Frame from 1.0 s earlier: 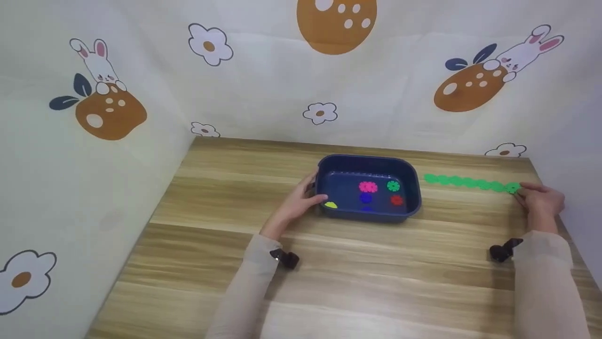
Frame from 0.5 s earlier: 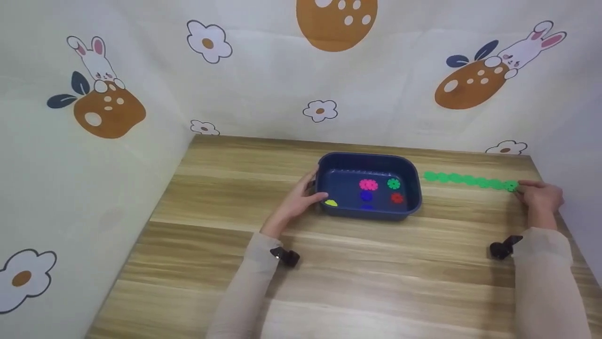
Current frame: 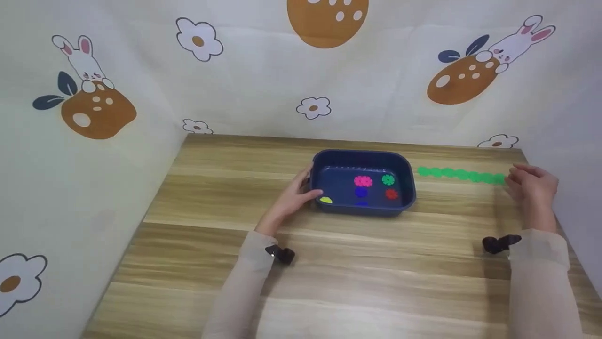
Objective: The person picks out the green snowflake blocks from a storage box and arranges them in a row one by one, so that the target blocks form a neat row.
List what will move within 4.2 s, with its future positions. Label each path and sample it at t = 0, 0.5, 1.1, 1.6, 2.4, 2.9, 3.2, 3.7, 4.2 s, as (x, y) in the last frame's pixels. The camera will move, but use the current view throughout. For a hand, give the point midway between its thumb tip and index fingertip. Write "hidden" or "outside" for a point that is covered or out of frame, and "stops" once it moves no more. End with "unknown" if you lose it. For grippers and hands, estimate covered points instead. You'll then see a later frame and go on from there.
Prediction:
green snowflake block: (388, 180) (388, 180) (388, 180) (388, 180) (370, 180) (371, 186) (370, 186) (362, 182) (401, 152)

